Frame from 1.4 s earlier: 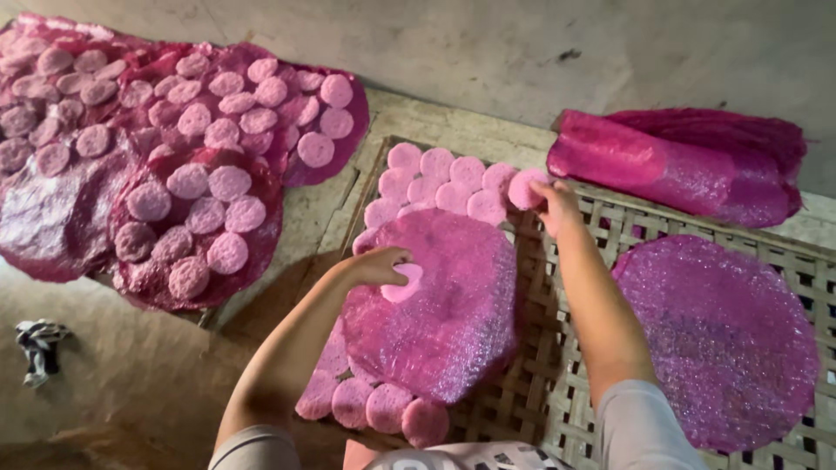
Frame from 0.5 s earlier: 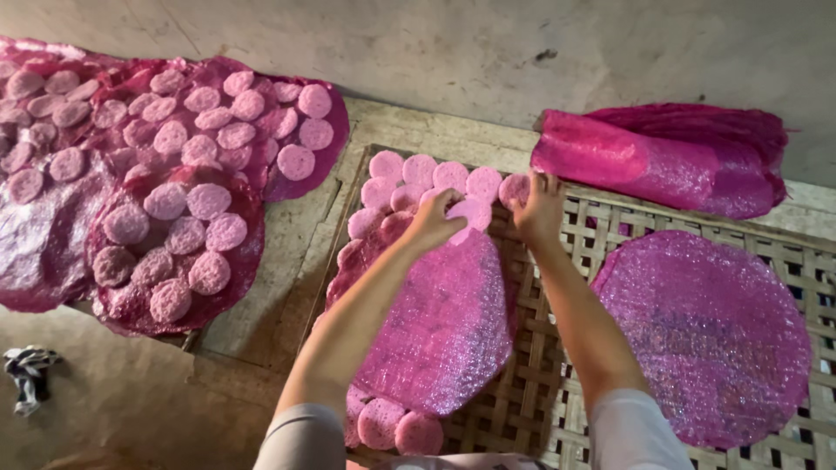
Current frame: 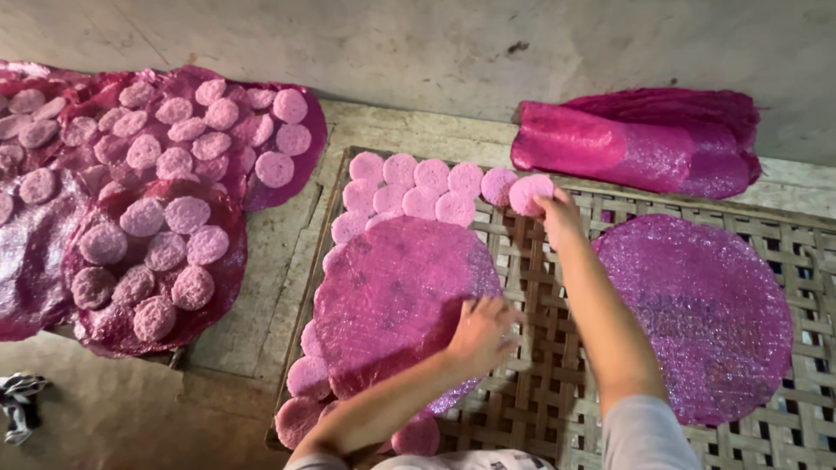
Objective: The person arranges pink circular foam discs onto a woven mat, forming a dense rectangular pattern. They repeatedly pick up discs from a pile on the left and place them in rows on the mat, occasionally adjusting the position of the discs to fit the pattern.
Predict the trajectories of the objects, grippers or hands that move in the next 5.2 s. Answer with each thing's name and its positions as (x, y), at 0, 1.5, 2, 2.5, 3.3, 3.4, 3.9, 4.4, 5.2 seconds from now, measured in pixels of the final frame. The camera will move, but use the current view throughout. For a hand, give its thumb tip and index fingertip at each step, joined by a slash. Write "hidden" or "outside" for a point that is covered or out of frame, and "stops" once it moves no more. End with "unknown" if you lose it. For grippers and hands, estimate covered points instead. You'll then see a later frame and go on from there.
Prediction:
round purple mesh sheet: (405, 307) (683, 364) stops
round crimson mesh sheet: (157, 268) (157, 268) (157, 268) (230, 291) (337, 324) (373, 332) (360, 345) stops
pink foam disc: (530, 195) (526, 222) stops
pink foam disc: (187, 214) (187, 214) (187, 214) (261, 234) (400, 258) (440, 278) (432, 273) (471, 257) (496, 230)
pink foam disc: (142, 217) (142, 217) (142, 217) (221, 239) (367, 250) (405, 260) (404, 249) (398, 259) (472, 271)
pink foam disc: (103, 243) (103, 243) (103, 243) (187, 266) (310, 268) (347, 276) (334, 279) stops
pink foam disc: (165, 251) (165, 251) (165, 251) (213, 286) (351, 310) (390, 319) (382, 318) stops
pink foam disc: (206, 244) (206, 244) (206, 244) (275, 268) (396, 308) (434, 327) (418, 347) stops
pink foam disc: (93, 287) (93, 287) (93, 287) (174, 314) (271, 316) (307, 322) (287, 330) stops
pink foam disc: (192, 287) (192, 287) (192, 287) (261, 314) (349, 381) (384, 390) (362, 411) stops
pink foam disc: (135, 285) (135, 285) (135, 285) (178, 325) (283, 356) (325, 359) (315, 360) stops
pink foam disc: (154, 319) (154, 319) (154, 319) (227, 346) (298, 410) (331, 413) (300, 424) stops
left hand: (513, 342)/(519, 321) (407, 364)/(404, 344) (166, 336)/(148, 326) (164, 287)/(152, 287) (301, 251)/(301, 247) (331, 253)/(329, 247) (393, 259)/(386, 239) (391, 257)/(382, 245) (472, 279)/(463, 252)
right hand: (538, 197)/(539, 186) (813, 315)/outside (326, 257)/(327, 248) (301, 247)/(306, 244) (441, 286)/(446, 284) (475, 306)/(481, 303) (421, 299)/(432, 278) (488, 244)/(483, 238) (509, 249)/(484, 248)

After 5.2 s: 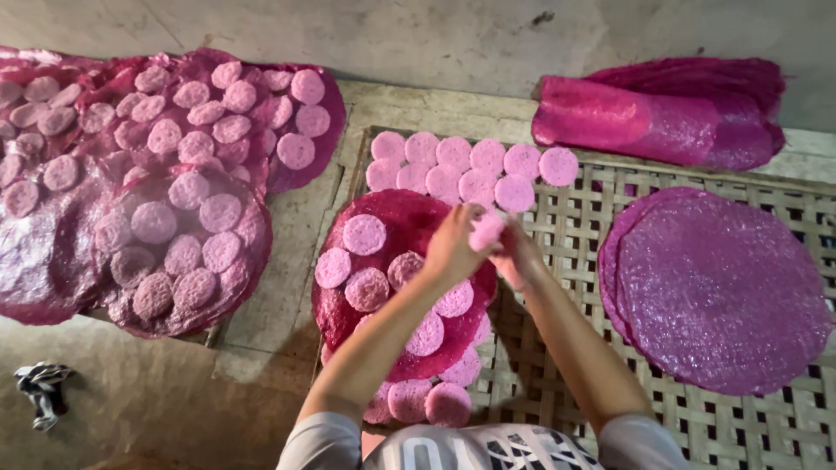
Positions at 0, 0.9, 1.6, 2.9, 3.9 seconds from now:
pink foam disc: (486, 232) (527, 212) stops
pink foam disc: (364, 234) (347, 239) (443, 247) (489, 239) (489, 239)
pink foam disc: (406, 270) (406, 270) (378, 284) (526, 241) (528, 244)
pink foam disc: (453, 296) (453, 296) (453, 296) (428, 302) (448, 299)
left hand: (489, 237)/(479, 212) (349, 243)/(330, 222) (431, 280)/(417, 260) (446, 336)/(439, 310) (460, 307)/(456, 292)
right hand: (516, 217)/(490, 218) (520, 246)/(539, 223) (466, 241)/(464, 237) (537, 239)/(537, 220) (488, 305)/(472, 303)

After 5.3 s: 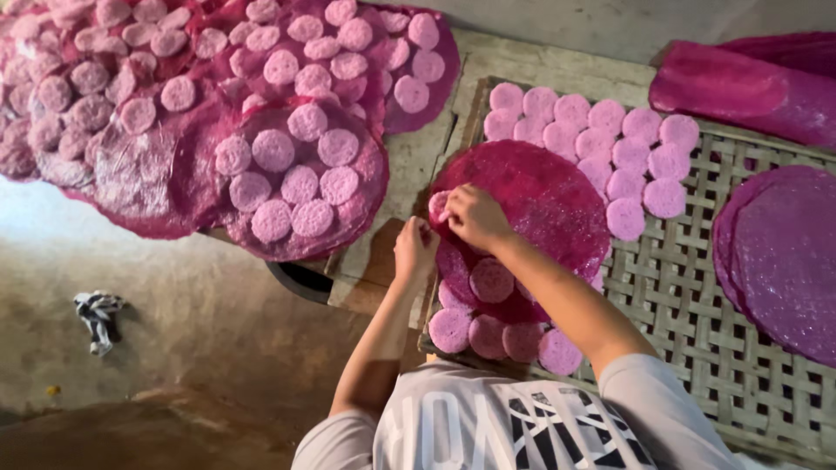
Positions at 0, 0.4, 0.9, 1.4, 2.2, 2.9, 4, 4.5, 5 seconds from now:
round crimson mesh sheet: (520, 230) (499, 212) (491, 208) (491, 208) (491, 208) (491, 208) (491, 208) (491, 208) (492, 219)
pink foam disc: (441, 205) (568, 178) (642, 236) (649, 227) stops
pink foam disc: hidden (513, 266) (515, 264) (511, 261) (609, 237) (619, 250) stops
pink foam disc: hidden (464, 221) (448, 214) (448, 214) (432, 209) (584, 293) (614, 286) stops
pink foam disc: (491, 279) (463, 268) (440, 254) (440, 254) (440, 254) (449, 256) (524, 308) (587, 319) (631, 329)
left hand: (435, 233)/(427, 229) (406, 218)/(402, 215) (489, 263)/(495, 239) (493, 274)/(492, 260) (421, 206)/(417, 189) (487, 300)/(481, 279) (510, 333)/(503, 308) (500, 330)/(497, 312) (497, 337)/(494, 316)
right hand: (452, 220)/(454, 215) (593, 186)/(589, 185) (649, 244)/(650, 229) (591, 259)/(583, 259) (601, 249)/(618, 224) (587, 296)/(585, 288) (537, 307)/(511, 304) (575, 329)/(586, 305) (559, 209)/(570, 202)

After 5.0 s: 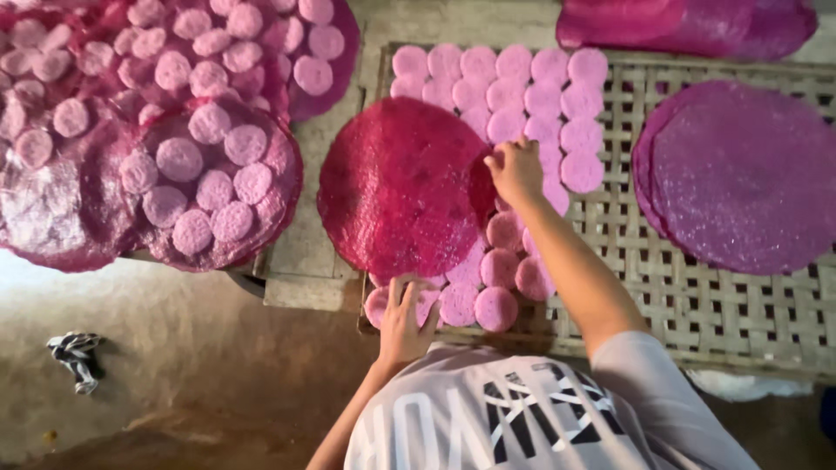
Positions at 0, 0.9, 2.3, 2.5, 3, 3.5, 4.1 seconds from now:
round crimson mesh sheet: (408, 189) (735, 153) hidden hidden (724, 167) stops
round translucent pink mesh sheet: (213, 183) (213, 183) (196, 196) (184, 200) (296, 185) (440, 205) (440, 205)
pink foam disc: (231, 221) (231, 221) (251, 188) (239, 191) (346, 218) (457, 246) (456, 247)
pink foam disc: (244, 144) (244, 144) (220, 131) (215, 133) (353, 151) (485, 168) (485, 168)
pink foam disc: (252, 181) (252, 181) (264, 148) (258, 149) (375, 180) (486, 209) (486, 209)
pink foam disc: (214, 191) (214, 191) (238, 193) (235, 196) (353, 181) (427, 202) (427, 202)
pink foam disc: (192, 231) (192, 231) (239, 226) (231, 229) (327, 230) hidden hidden
pink foam disc: hidden hidden (120, 187) (101, 189) (237, 120) (410, 145) (410, 145)
pink foam disc: hidden hidden (148, 219) (132, 221) (237, 167) (393, 180) (393, 180)
pink foam disc: hidden hidden (156, 172) (138, 176) (277, 148) (441, 171) (441, 171)
pink foam disc: hidden hidden (196, 239) (181, 244) (266, 215) (387, 219) (387, 219)
left hand: (437, 305)/(429, 286) (427, 278)/(420, 260) (176, 230)/(163, 221) (165, 226)/(149, 209) (254, 160)/(252, 125) (446, 234)/(448, 211) (441, 247)/(447, 229)
right hand: (486, 163)/(495, 154) outside (307, 146)/(317, 137) (294, 137)/(301, 132) (438, 138)/(444, 138) (546, 284)/(543, 278) (479, 284)/(470, 283)

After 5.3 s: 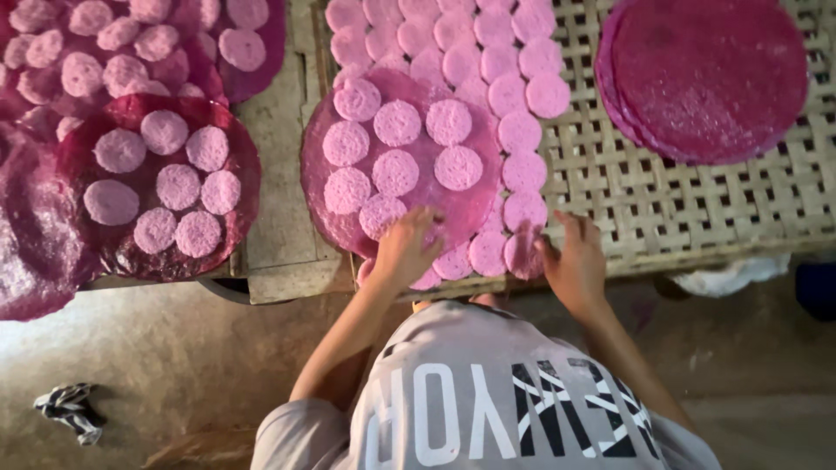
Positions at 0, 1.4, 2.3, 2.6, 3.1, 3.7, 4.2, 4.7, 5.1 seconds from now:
pink foam disc: (524, 255) (490, 298) stops
pink foam disc: (448, 121) (528, 173) (537, 167) stops
pink foam disc: (457, 167) (431, 203) (437, 197) (478, 228) (530, 204) (552, 197) stops
pink foam disc: (395, 172) (395, 172) (395, 172) (395, 172) (395, 172) (380, 193) (524, 248) (543, 245) (547, 239)
pink foam disc: (383, 217) (383, 217) (383, 217) (383, 217) (383, 217) (383, 217) (383, 217) (383, 217) (365, 245)
left hand: (443, 235)/(440, 217) (425, 203)/(414, 181) (427, 199)/(416, 180) (477, 241)/(465, 211) (402, 247)/(386, 227) (384, 206)/(372, 194) (414, 274)/(395, 259) (349, 257)/(332, 237) (359, 257)/(341, 244)
right hand: (538, 244)/(557, 214) (532, 167)/(537, 145) (484, 236)/(475, 229) (500, 212)/(483, 210) (535, 211)/(541, 184) (481, 240)/(482, 222) (524, 250)/(520, 230) (555, 251)/(582, 216) (543, 266)/(564, 237)

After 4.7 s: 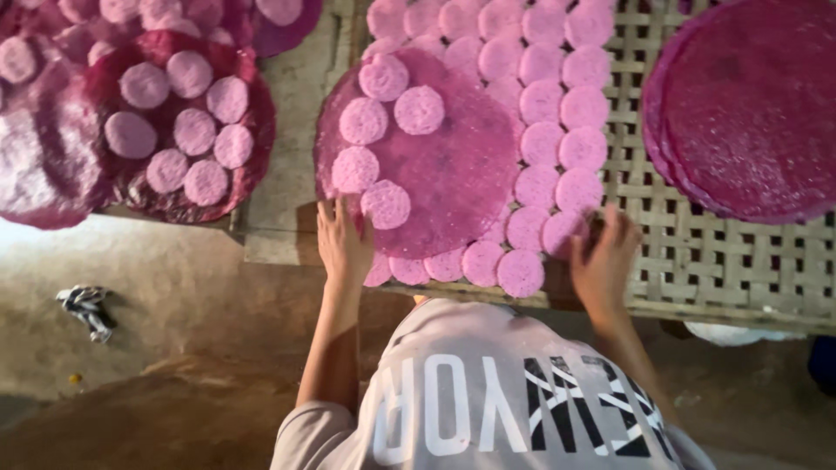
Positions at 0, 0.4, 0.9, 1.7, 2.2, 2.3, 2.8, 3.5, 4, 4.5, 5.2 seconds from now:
round crimson mesh sheet: (758, 107) (758, 107) (758, 107) (758, 107) (758, 107) (758, 107) (758, 107) (679, 110) (701, 116) outside outside
round translucent pink mesh sheet: (415, 153) (415, 153) (415, 153) (415, 153) (415, 153) (415, 153) (424, 140) (386, 140) (488, 138) (530, 211) (530, 211)
pink foam disc: (564, 234) (570, 227) (570, 227) (570, 227) (610, 215) (618, 216) (618, 216) (618, 216) (618, 216) hidden hidden
pink foam disc: (385, 205) (382, 209) (467, 217) (588, 256) (615, 258) (615, 258) (615, 258) (615, 258) (615, 258) hidden hidden
pink foam disc: (383, 77) (383, 77) (383, 77) (383, 77) (383, 77) (383, 77) (395, 60) (371, 58) hidden hidden hidden
pink foam disc: (363, 120) (363, 120) (363, 120) (363, 120) (363, 120) (363, 120) (374, 103) (350, 100) hidden hidden hidden
pink foam disc: (419, 110) (419, 110) (419, 110) (419, 110) (419, 110) (419, 110) (429, 95) (405, 93) (485, 129) (568, 166) (568, 166)
pink foam disc: (355, 168) (355, 168) (355, 168) (355, 168) (355, 168) (355, 168) (367, 150) (342, 145) hidden hidden hidden
left hand: (370, 216)/(356, 194) (379, 219)/(363, 203) (455, 245)/(442, 218) (437, 237)/(428, 220) (470, 234)/(466, 214) (497, 226)/(493, 204) (491, 172)/(484, 149) (431, 125)/(427, 124) (515, 152)/(517, 143) (512, 130)/(497, 113) (551, 140)/(536, 113)
right hand: (575, 241)/(610, 209) (563, 253)/(590, 226) (481, 204)/(458, 204) (584, 234)/(600, 216) (605, 214)/(628, 198) (623, 198)/(647, 180) (711, 162)/(722, 149) (733, 132)/(770, 130) (738, 140)/(762, 129) unknown

